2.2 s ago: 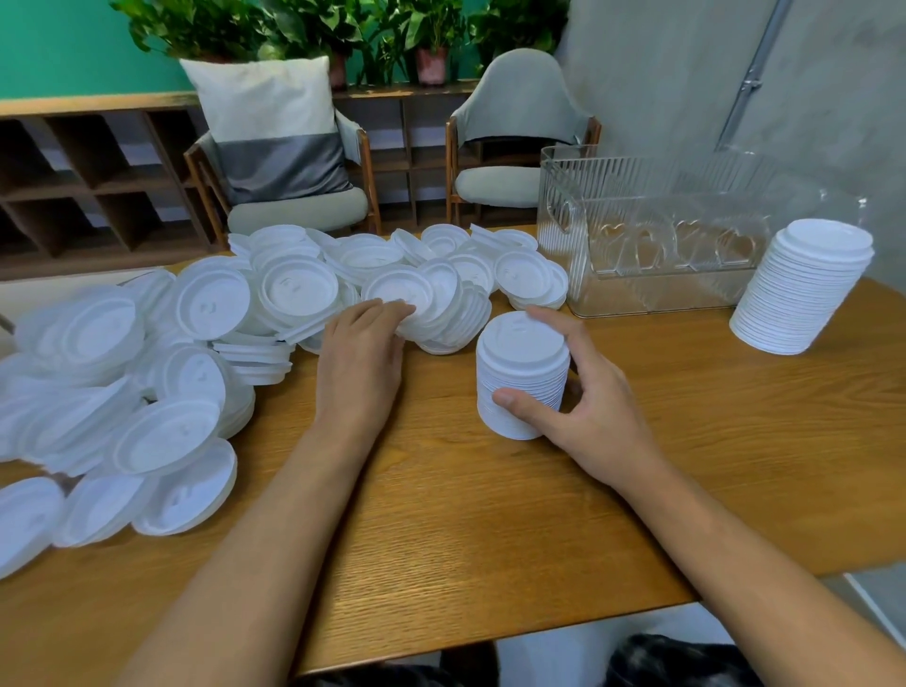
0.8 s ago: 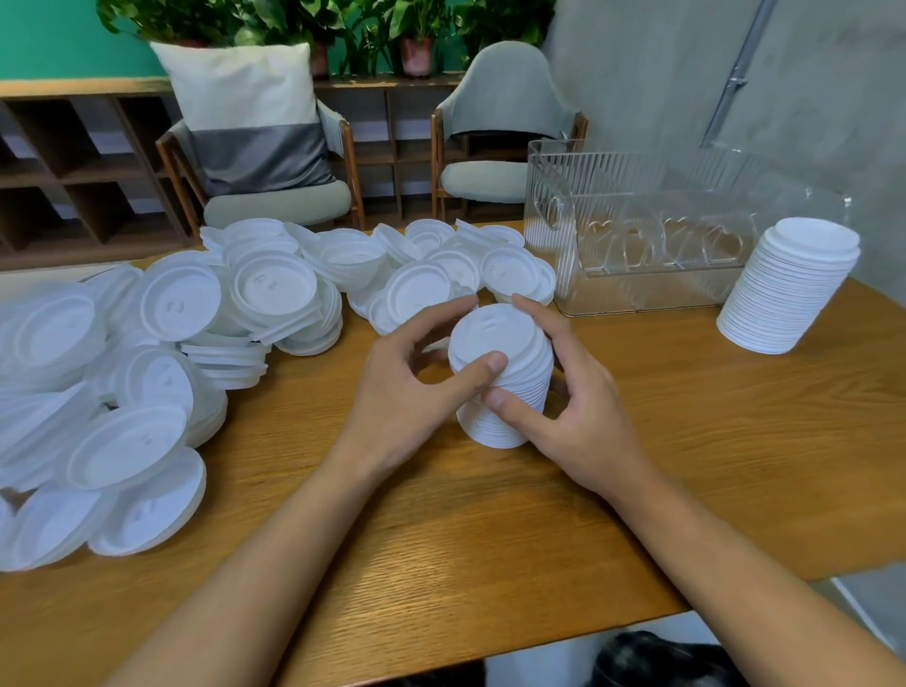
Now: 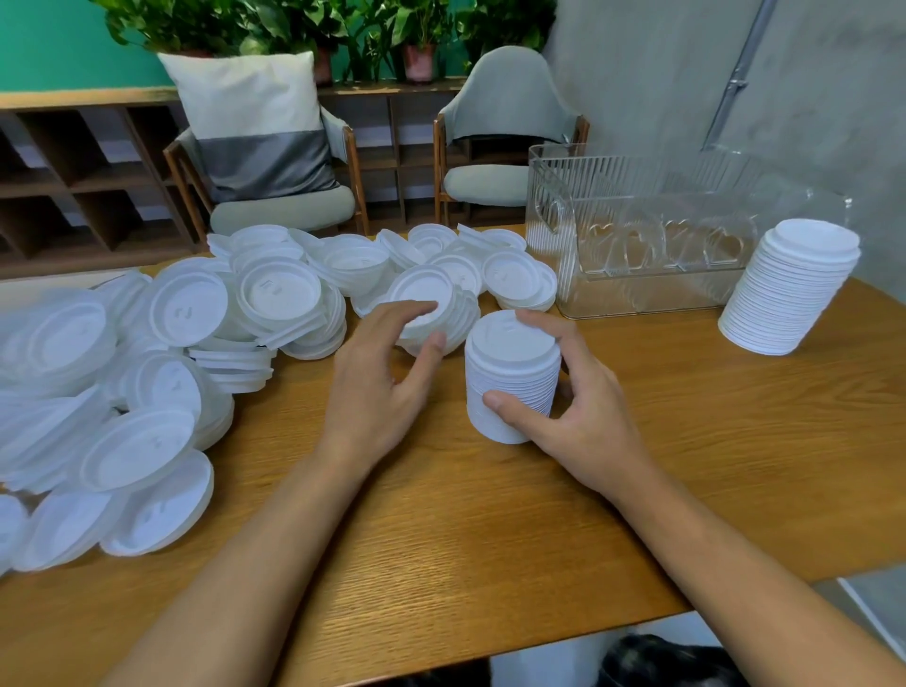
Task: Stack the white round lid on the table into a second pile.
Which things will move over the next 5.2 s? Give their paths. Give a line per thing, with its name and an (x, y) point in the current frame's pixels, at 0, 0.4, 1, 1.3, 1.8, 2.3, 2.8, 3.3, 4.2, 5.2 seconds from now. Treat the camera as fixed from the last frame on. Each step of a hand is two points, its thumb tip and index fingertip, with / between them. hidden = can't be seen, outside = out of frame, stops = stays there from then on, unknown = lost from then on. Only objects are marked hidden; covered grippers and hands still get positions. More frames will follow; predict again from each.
white round lid: (420, 293) (414, 305) (418, 327) (429, 324) (438, 296) (519, 332) (518, 337) (520, 342) (526, 336) hidden
white round lid: hidden hidden hidden hidden hidden hidden hidden hidden (445, 325) (510, 329)
left hand: (435, 336)/(431, 306) (420, 355)/(422, 323) (444, 360)/(412, 354) (436, 358)/(437, 353) (418, 301)/(414, 276) (491, 302)/(499, 300) (508, 357)/(498, 282) (534, 369)/(509, 296) (444, 357)/(455, 337) (469, 324)/(485, 306)
right hand: (491, 399)/(517, 318) (493, 398)/(520, 316) (501, 381)/(523, 316) (501, 381)/(524, 317) (511, 376)/(533, 314) (505, 382)/(535, 297) (505, 381)/(542, 290) (509, 385)/(531, 312) (502, 395)/(536, 312) (501, 381)/(539, 287)

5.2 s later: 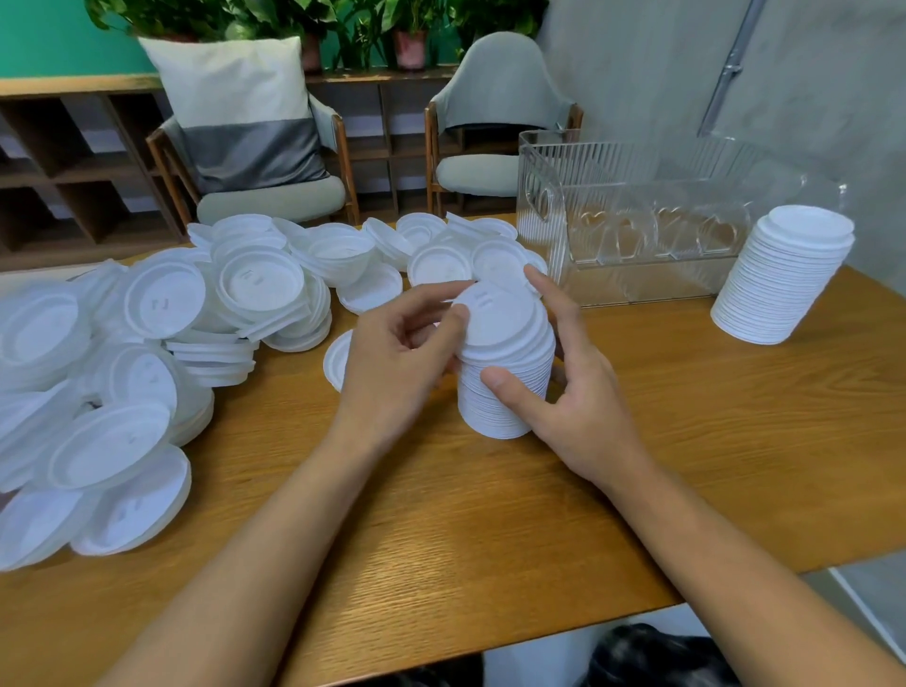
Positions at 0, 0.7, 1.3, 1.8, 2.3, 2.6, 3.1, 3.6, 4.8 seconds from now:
stack of white lids: (505, 373) (500, 370) (518, 359) (521, 359) (521, 361) (511, 363) (508, 363) (523, 358) (488, 385)
white round lid: (497, 319) (500, 327) (523, 317) (523, 317) (523, 317) hidden hidden hidden hidden
white round lid: hidden hidden (441, 320) (435, 307) (453, 278) (511, 312) (511, 320) (526, 312) hidden
left hand: (454, 314)/(470, 294) (514, 346)/(498, 295) (450, 356)/(459, 329) (432, 325)/(430, 275) (412, 283)/(412, 247) (468, 308)/(478, 290) (511, 340)/(491, 294) (449, 364)/(434, 343) (440, 266)/(457, 301)
right hand: (487, 372)/(525, 275) (487, 377)/(510, 295) (491, 372)/(532, 293) (498, 364)/(534, 295) (502, 359)/(542, 276) (494, 363)/(531, 275) (492, 375)/(522, 296) (499, 365)/(539, 293) (482, 380)/(494, 295)

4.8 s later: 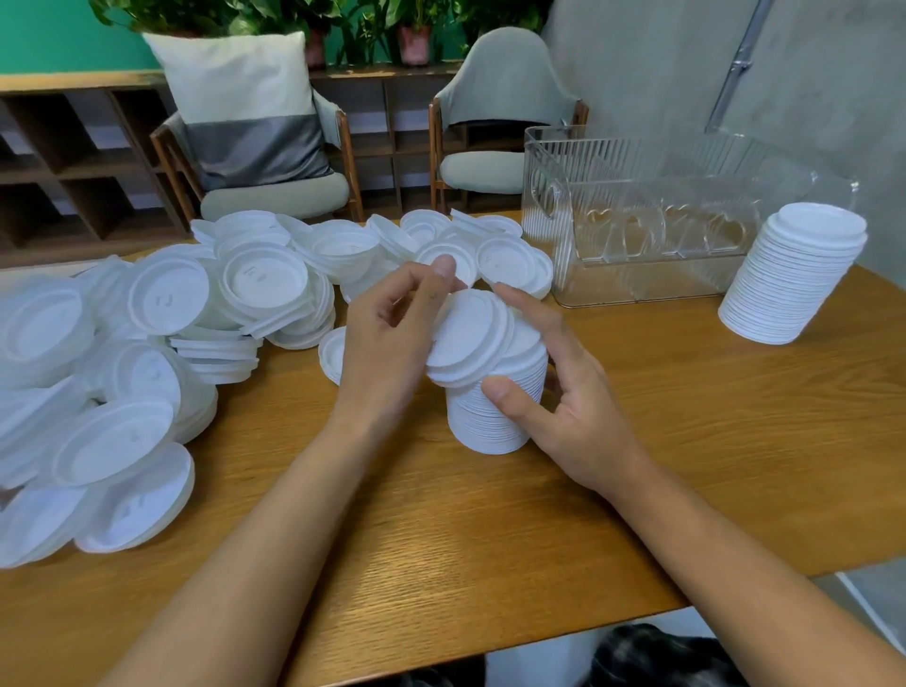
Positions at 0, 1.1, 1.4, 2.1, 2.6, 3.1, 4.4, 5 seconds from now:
stack of white lids: (494, 384) (497, 375) (498, 375) (505, 374) (505, 371) (506, 371) (520, 362) (515, 361)
white round lid: (466, 337) (498, 327) (498, 330) (508, 322) (508, 322) (508, 322) hidden hidden
white round lid: (337, 354) (337, 354) (337, 354) (358, 353) (397, 340) (407, 339) (522, 308) (518, 311)
left hand: (445, 263)/(463, 299) (512, 353)/(470, 246) (509, 363)/(476, 262) (390, 373)/(377, 351) (414, 370)/(409, 358) (413, 373)/(425, 344) (498, 303)/(501, 283) (538, 331)/(504, 274)
right hand: (488, 378)/(501, 292) (492, 379)/(513, 293) (485, 387)/(512, 302) (492, 385)/(526, 295) (491, 384)/(526, 294) (489, 383)/(526, 295) (508, 356)/(546, 268) (504, 361)/(539, 278)

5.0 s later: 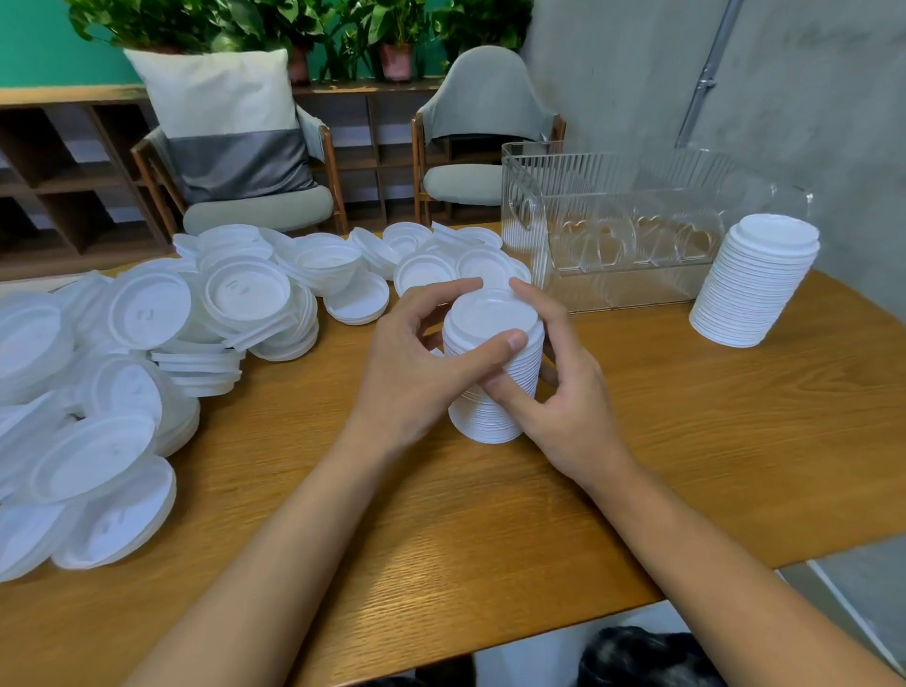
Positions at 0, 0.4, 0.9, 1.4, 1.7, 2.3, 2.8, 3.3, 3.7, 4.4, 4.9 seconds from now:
stack of white lids: (493, 368) (492, 371) (496, 369) (497, 369) (498, 368) (498, 363) (497, 364) (498, 365) (500, 365) (575, 340) (574, 338)
white round lid: (424, 369) (424, 369) (412, 359) (404, 298) (456, 287) (497, 310) (499, 309) (498, 317) (498, 314) (594, 286) (503, 307)
left hand: (513, 340)/(480, 285) (474, 334)/(467, 298) (415, 384)/(409, 371) (412, 324)/(404, 246) (431, 298)/(441, 260) (518, 326)/(485, 280) (484, 339)/(479, 262) (514, 345)/(492, 277) (514, 332)/(501, 290) (485, 332)/(490, 299) (496, 312)/(493, 310)
right hand: (481, 369)/(514, 289) (477, 378)/(505, 302) (483, 375)/(513, 298) (486, 364)/(512, 300) (487, 359)/(514, 297) (487, 360)/(521, 283) (489, 359)/(531, 273) (478, 378)/(514, 296) (477, 387)/(515, 297) (549, 354)/(601, 273) (545, 353)/(600, 275)

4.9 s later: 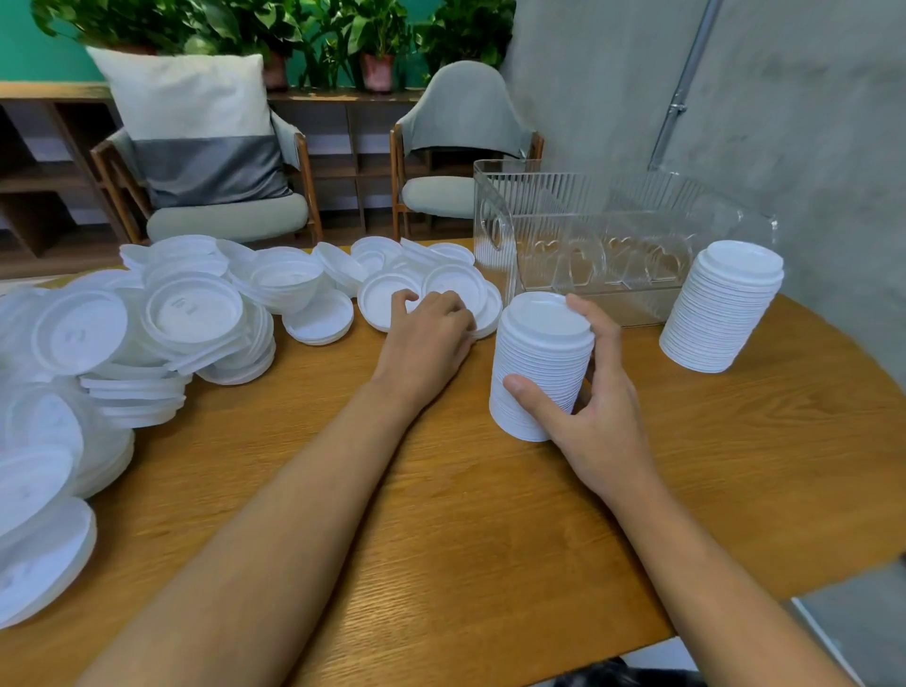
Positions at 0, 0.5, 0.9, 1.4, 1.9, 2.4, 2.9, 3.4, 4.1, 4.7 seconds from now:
stack of white lids: (539, 367) (486, 389) (445, 388) (453, 399) (437, 414) (439, 411) (441, 414) (439, 415) (442, 411) (608, 362)
white round lid: (456, 290) (368, 354) (341, 350) (370, 326) (419, 361) (429, 356) (429, 363) (432, 368) (434, 366) (624, 314)
white round lid: (474, 307) (398, 371) (364, 385) stops
left hand: (464, 333)/(461, 330) (389, 403)/(385, 395) (365, 368)/(358, 362) (363, 337)/(373, 289) (405, 373)/(414, 311) (474, 379)/(434, 326) (493, 371)/(422, 338) (478, 397)/(450, 337) (447, 376)/(431, 306) (470, 468)/(459, 470)
right hand: (509, 382)/(566, 302) (464, 405)/(511, 313) (426, 395)/(475, 316) (438, 391)/(478, 321) (427, 409)/(462, 314) (422, 420)/(488, 290) (428, 425)/(466, 315) (425, 434)/(455, 334) (418, 460)/(473, 349) (571, 392)/(658, 307)

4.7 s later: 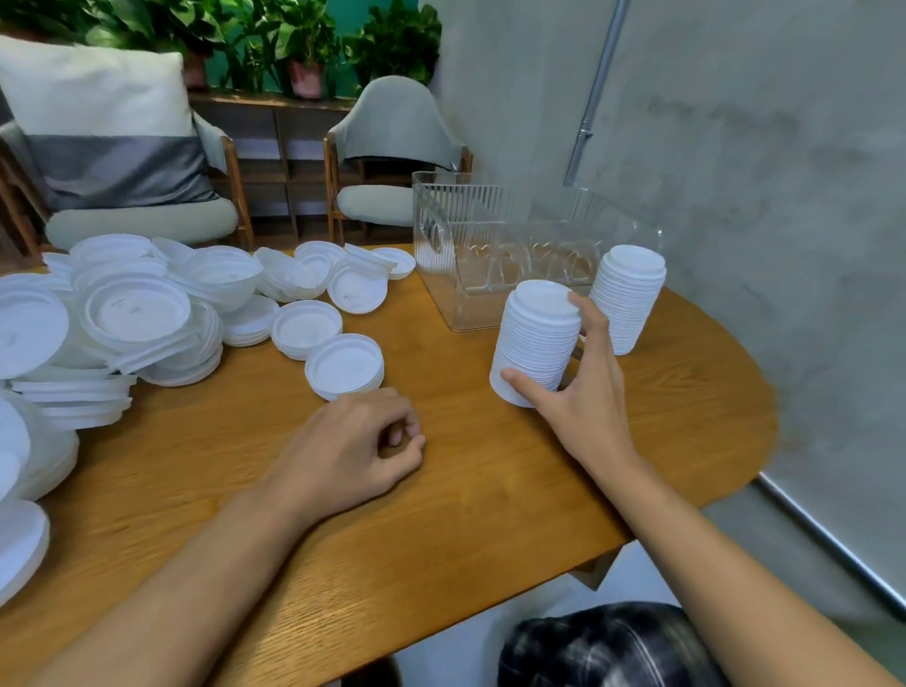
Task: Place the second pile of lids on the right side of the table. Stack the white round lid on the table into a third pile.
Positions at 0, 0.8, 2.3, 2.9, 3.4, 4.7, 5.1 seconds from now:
stack of white lids: (535, 344) (572, 310) stops
white round lid: (545, 302) (585, 271) stops
white round lid: (344, 364) (344, 364) (332, 338) (394, 332) (373, 374) (368, 399) (373, 398)
white round lid: hidden hidden (356, 363) (350, 360) (290, 363) (366, 381) (373, 385)
white round lid: hidden hidden hidden (354, 373) (300, 374) (263, 367) (263, 367)
left hand: (424, 442)/(414, 445) (420, 441)/(413, 444) (347, 374)/(334, 372) (359, 395)/(364, 369) (308, 392)/(320, 365) (380, 398)/(351, 352) (391, 403)/(359, 365)
right hand: (507, 372)/(572, 298) (547, 334)/(621, 276) (362, 377)/(369, 315) (392, 366)/(416, 302) (384, 412)/(377, 347) (374, 420)/(372, 340) (374, 425)/(374, 347)

